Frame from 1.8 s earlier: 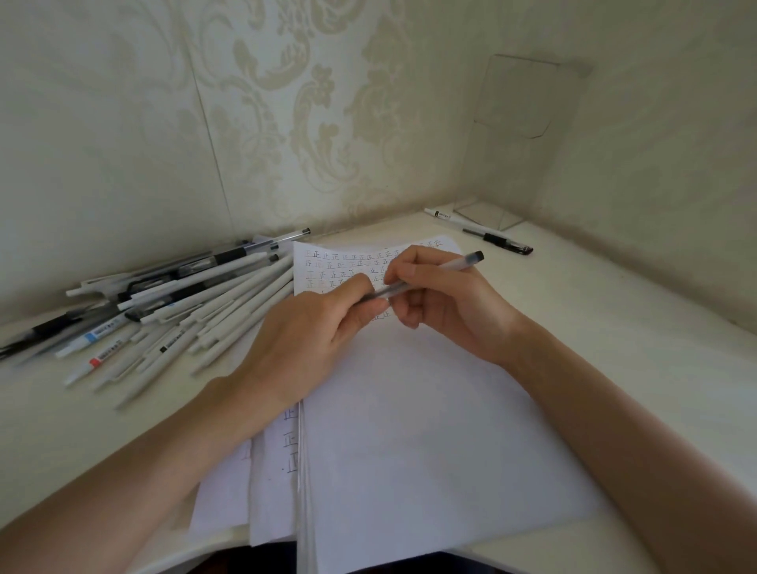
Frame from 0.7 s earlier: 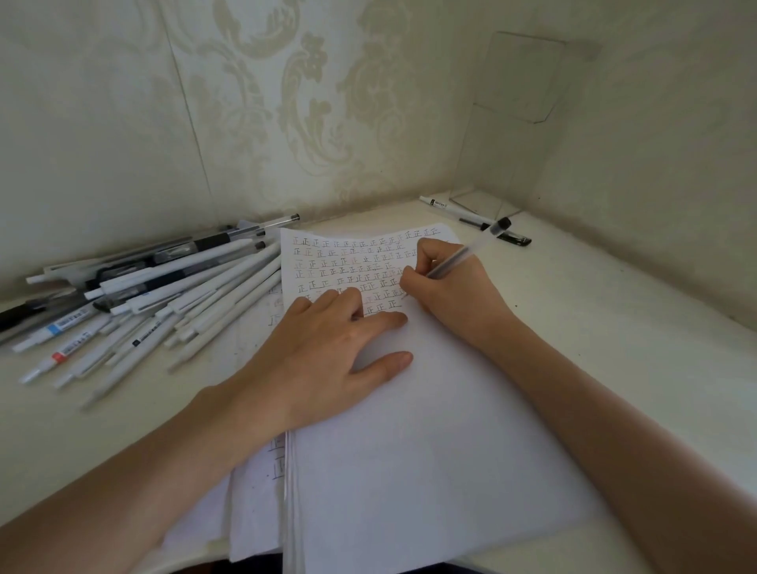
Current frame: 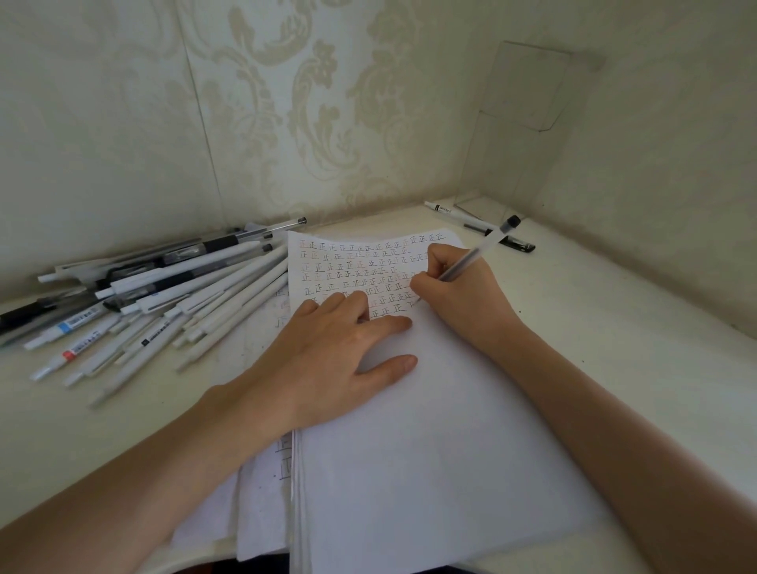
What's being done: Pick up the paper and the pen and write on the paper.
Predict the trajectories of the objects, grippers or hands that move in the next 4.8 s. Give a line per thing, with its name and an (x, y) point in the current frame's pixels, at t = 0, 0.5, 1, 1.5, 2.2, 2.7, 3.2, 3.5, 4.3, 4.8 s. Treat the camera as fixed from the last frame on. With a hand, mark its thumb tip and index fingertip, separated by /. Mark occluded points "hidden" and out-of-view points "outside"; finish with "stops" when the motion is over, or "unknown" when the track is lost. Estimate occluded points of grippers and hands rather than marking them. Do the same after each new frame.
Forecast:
gray translucent pen with black end: (468, 257) (467, 258) (488, 260) (452, 263) (437, 275) (437, 241) (272, 237) (182, 235) stops
clear pen with black grip: (492, 234) (492, 234) (492, 234) (492, 234) (492, 234) (492, 234) (492, 234) (492, 234) (514, 256) (414, 265)
black pen cap: (522, 246) (522, 246) (522, 246) (522, 246) (522, 246) (522, 246) (522, 246) hidden hidden (362, 296)
left hand: (414, 357)/(417, 312) (413, 358)/(417, 310) (363, 295)/(353, 298) (385, 305)/(357, 319) (389, 309)/(347, 324) (378, 287)/(378, 282) (175, 218)/(168, 228) (408, 353)/(414, 311) (411, 359)/(419, 313) (390, 300)/(369, 295)
right hand: (415, 279)/(439, 283) (412, 283)/(435, 287) (429, 227)/(426, 258) (405, 243)/(427, 276) (397, 247)/(422, 281) (386, 232)/(387, 265) (415, 236)/(411, 259) (502, 251)/(504, 224) (515, 244)/(517, 250) (394, 272)/(386, 276)

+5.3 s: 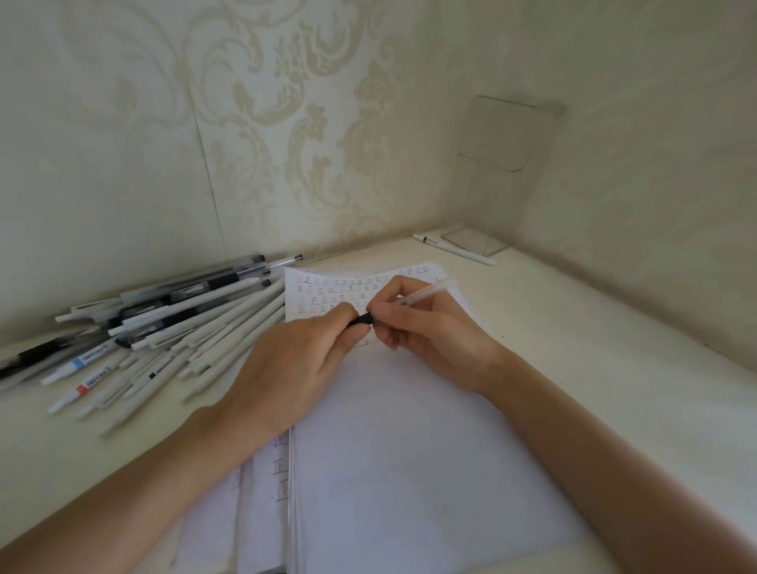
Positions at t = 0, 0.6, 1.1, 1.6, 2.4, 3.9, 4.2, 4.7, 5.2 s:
clear pen with black grip: (400, 303) (458, 276) (459, 287) (461, 285) (462, 283) (183, 228) (194, 280) stops
white retractable pen: (453, 250) (453, 250) (453, 250) (453, 250) (453, 250) (453, 250) (453, 250) (450, 248) (451, 230)
black pen cap: (351, 322) (355, 342) (354, 344) (351, 342) (352, 341) (224, 208) hidden hidden hidden
left hand: (367, 326)/(348, 337) (389, 375)/(393, 347) (390, 379)/(395, 350) (389, 380)/(397, 341) (390, 379)/(398, 341) (179, 227)/(183, 225) (164, 265)/(152, 243) (385, 382)/(395, 326) (387, 378)/(398, 328)
right hand: (373, 310)/(378, 316) (408, 292)/(427, 297) (419, 306)/(436, 308) (421, 306)/(443, 308) (423, 305)/(444, 307) (407, 257)/(388, 278) (397, 262)/(384, 288) (472, 259)/(461, 241) (470, 245)/(464, 227)

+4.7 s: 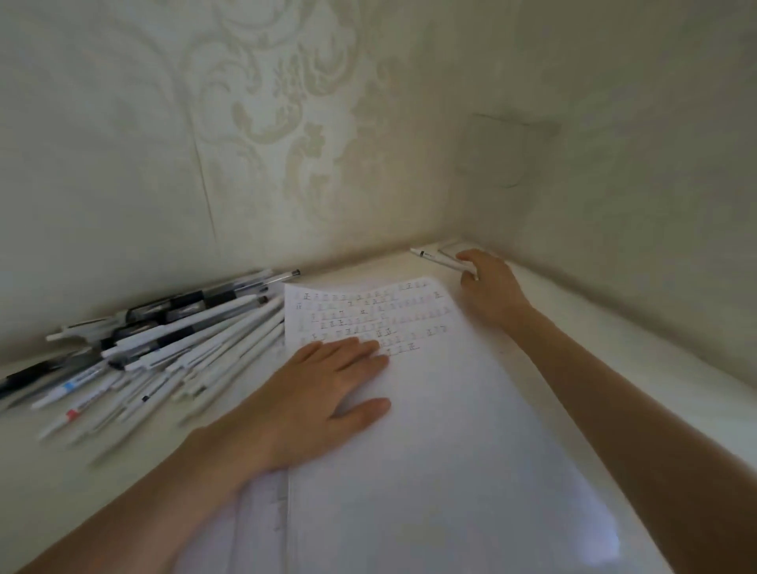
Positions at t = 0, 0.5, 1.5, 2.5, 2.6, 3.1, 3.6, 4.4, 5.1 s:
white retractable pen: (447, 262) (448, 244) (488, 298) (471, 301) (472, 300) (473, 295) (474, 296) (436, 332) (325, 300)
left hand: (385, 402)/(394, 343) (387, 398)/(396, 345) (405, 425)/(420, 378) (428, 427)/(440, 371) (427, 427)/(441, 370) (428, 427)/(441, 370) (426, 428)/(439, 371) (396, 373)/(386, 332) (339, 331)/(339, 304)
right hand: (470, 273)/(458, 255) (468, 260)/(461, 242) (480, 248)/(438, 295) (418, 320)/(441, 327) (422, 320)/(443, 325) (424, 322)/(446, 324) (420, 325)/(446, 327) (445, 299)/(436, 268) (397, 321)/(387, 293)

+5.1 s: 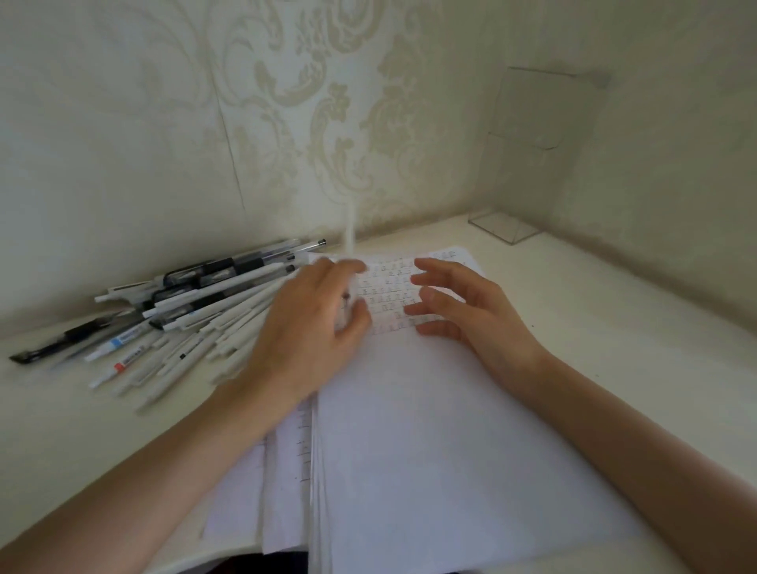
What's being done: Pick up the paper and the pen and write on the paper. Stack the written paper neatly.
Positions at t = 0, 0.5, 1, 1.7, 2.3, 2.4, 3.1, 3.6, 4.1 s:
stack of written paper: (444, 408) (444, 408) (389, 418) (446, 426) (553, 424) (539, 413) (579, 124) (555, 214) (622, 349)
left hand: (362, 298)/(363, 271) (326, 314)/(321, 302) (350, 366)/(328, 317) (384, 383)/(374, 310) (426, 324)/(402, 289) (433, 322)/(401, 287) (447, 134)/(461, 110) (470, 241)/(468, 210) (543, 334)/(528, 328)
right hand: (421, 290)/(412, 261) (503, 287)/(502, 272) (475, 340)/(476, 339) (487, 340)/(521, 286) (594, 351)/(590, 337) (579, 352)/(567, 343) (625, 166)/(655, 127) (621, 256)/(638, 240) (710, 323)/(733, 279)

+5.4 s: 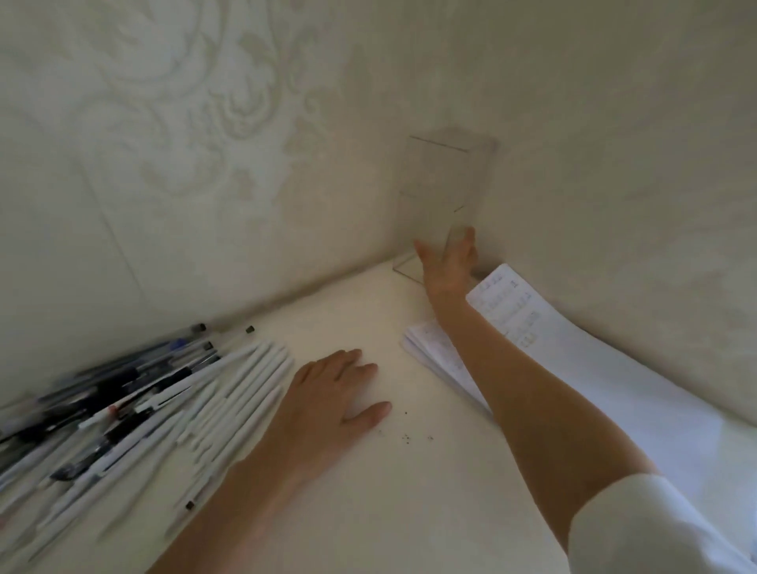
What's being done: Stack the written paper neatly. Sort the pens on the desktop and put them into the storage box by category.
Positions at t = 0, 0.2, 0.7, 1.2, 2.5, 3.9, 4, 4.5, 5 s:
clear plastic storage box with lid: (440, 211) (421, 219) (368, 288) (362, 306) (371, 296) stops
small bunch of white pens: hidden hidden hidden hidden (229, 432) (324, 431) (335, 425) (428, 125) (356, 351)
left hand: (391, 409)/(378, 354) (380, 389)/(368, 346) (358, 374)/(315, 303) (369, 357)/(310, 277) (375, 368)/(319, 283) (226, 380)/(209, 349) (223, 373)/(212, 348) (231, 373)/(231, 350) (262, 387)/(228, 363)
right hand: (415, 240)/(468, 231) (411, 251)/(452, 234) (361, 326)/(384, 276) (393, 328)/(407, 266) (377, 339)/(398, 292) (305, 408)/(307, 403) (306, 407)/(306, 399) (403, 121)/(415, 105) (371, 310)/(357, 275)

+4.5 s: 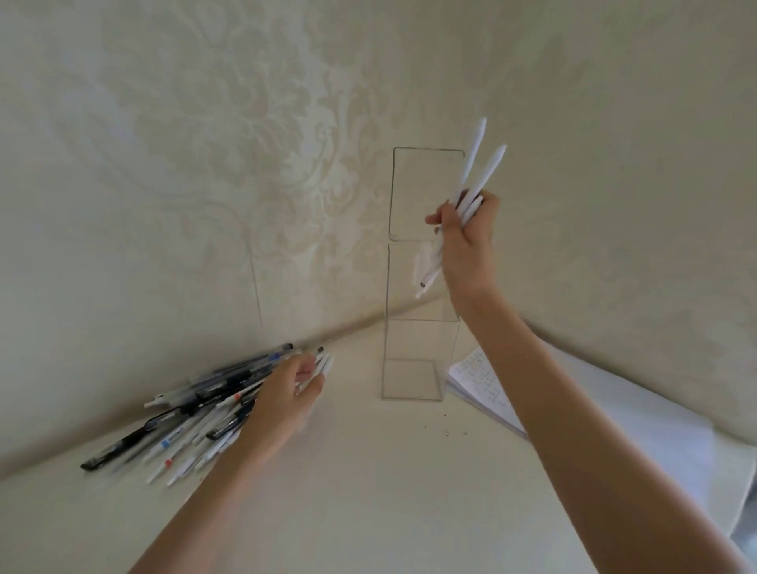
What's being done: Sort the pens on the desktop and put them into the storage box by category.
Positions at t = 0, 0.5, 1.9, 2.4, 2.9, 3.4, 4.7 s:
small bunch of white pens: (462, 211) (416, 352) (416, 352) (416, 352) (416, 352) (416, 352) hidden
bunch of white pens: hidden hidden (264, 439) (263, 438) (334, 442) (357, 437) (420, 348)
slim white pen: hidden hidden hidden hidden (283, 434) (291, 425) (366, 234)
pile of black and white pens: (213, 412) (213, 412) (229, 399) (215, 404) (239, 418) (218, 424) (218, 424)
left hand: (318, 376)/(317, 360) (338, 389)/(312, 372) (266, 381)/(269, 362) (213, 417)/(209, 391) (243, 424)/(241, 392) (307, 390)/(284, 380) (372, 239)/(372, 242)
right hand: (448, 209)/(455, 200) (428, 322)/(422, 298) (404, 400)/(386, 398) (254, 425)/(254, 405) (355, 418)/(325, 404) (336, 421)/(363, 403) (449, 265)/(443, 268)

